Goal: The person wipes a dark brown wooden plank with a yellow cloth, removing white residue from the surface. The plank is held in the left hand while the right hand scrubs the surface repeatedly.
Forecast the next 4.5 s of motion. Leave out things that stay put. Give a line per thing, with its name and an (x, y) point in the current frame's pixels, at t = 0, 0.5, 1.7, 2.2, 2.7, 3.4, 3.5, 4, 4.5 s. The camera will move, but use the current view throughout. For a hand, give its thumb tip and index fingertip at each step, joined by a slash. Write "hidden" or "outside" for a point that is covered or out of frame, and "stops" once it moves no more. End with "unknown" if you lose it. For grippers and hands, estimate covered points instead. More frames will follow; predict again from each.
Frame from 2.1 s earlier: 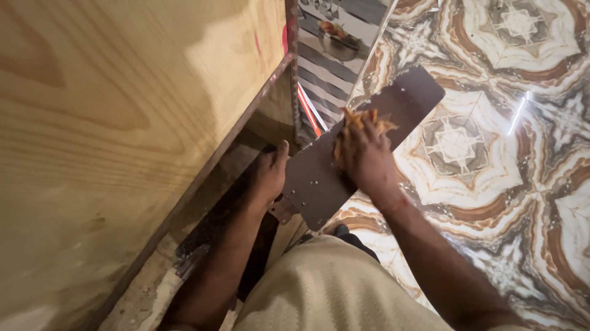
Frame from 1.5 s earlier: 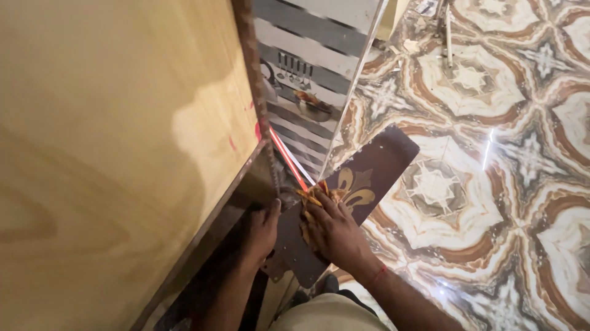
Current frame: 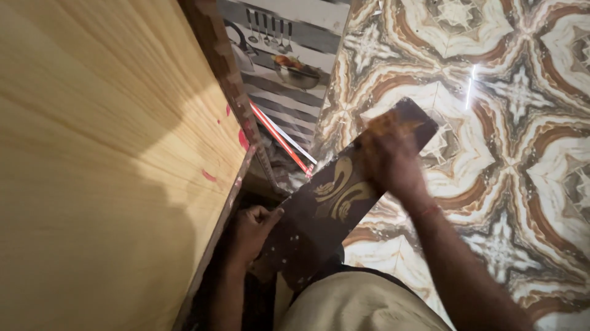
dark brown plank with gold motif: (343, 190) (331, 221) (310, 224) stops
yellow cloth: (389, 135) (404, 147) (374, 164) (368, 173) (344, 189) (360, 179) (346, 192) (372, 175) (375, 169)
left hand: (279, 212)/(270, 226) (283, 228)/(268, 231) (342, 249)/(332, 199) (343, 251)/(330, 200) (340, 249)/(328, 196) (338, 250)/(325, 201) (336, 251)/(324, 200) (339, 252)/(323, 201) (338, 253)/(327, 203)
right hand: (363, 148)/(362, 138) (392, 145)/(407, 131) (354, 177)/(358, 155) (350, 184)/(354, 167) (337, 200)/(331, 185) (349, 199)/(348, 184) (344, 210)/(340, 194) (360, 189)/(360, 175) (361, 186)/(361, 170)

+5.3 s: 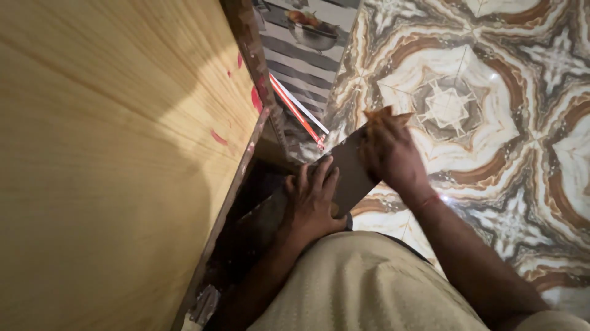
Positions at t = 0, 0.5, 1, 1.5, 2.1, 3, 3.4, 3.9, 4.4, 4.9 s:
yellow cloth: (383, 129) (357, 146) (343, 146) (373, 133) (348, 167) (367, 144) (372, 130) (351, 134) (343, 141) (368, 117)
right hand: (365, 146)/(366, 128) (348, 165)/(341, 149) (344, 166)/(337, 148) (361, 152)/(356, 132) (348, 183)/(340, 164) (356, 162)/(348, 149) (355, 147)/(352, 132) (346, 154)/(340, 142) (338, 160)/(331, 146) (351, 143)/(347, 129)

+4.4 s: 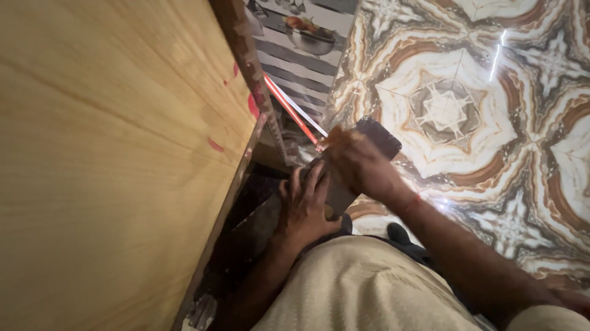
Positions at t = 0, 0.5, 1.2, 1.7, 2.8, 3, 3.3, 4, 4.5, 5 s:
dark brown plank with gold motif: (309, 193) (308, 193) (328, 185) (343, 180) (411, 117) (408, 116) (407, 112) (389, 105) stops
yellow cloth: (342, 145) (366, 121) (407, 113) (448, 104) (531, 27) (523, 17) (441, 56) (348, 170) (341, 171) (356, 120)
left hand: (338, 221)/(328, 173) (342, 219)/(330, 173) (369, 205)/(360, 154) (383, 192)/(379, 142) (316, 155)/(306, 161) (316, 157)/(310, 164) (317, 155)/(313, 168) (306, 159)/(316, 170) stops
right hand: (337, 163)/(329, 150) (350, 147)/(346, 133) (392, 130)/(393, 110) (441, 102)/(436, 90) (525, 23)/(521, 9) (515, 11)/outside (420, 72)/(418, 54) (361, 181)/(347, 164) (349, 183)/(331, 176) (352, 135)/(345, 120)

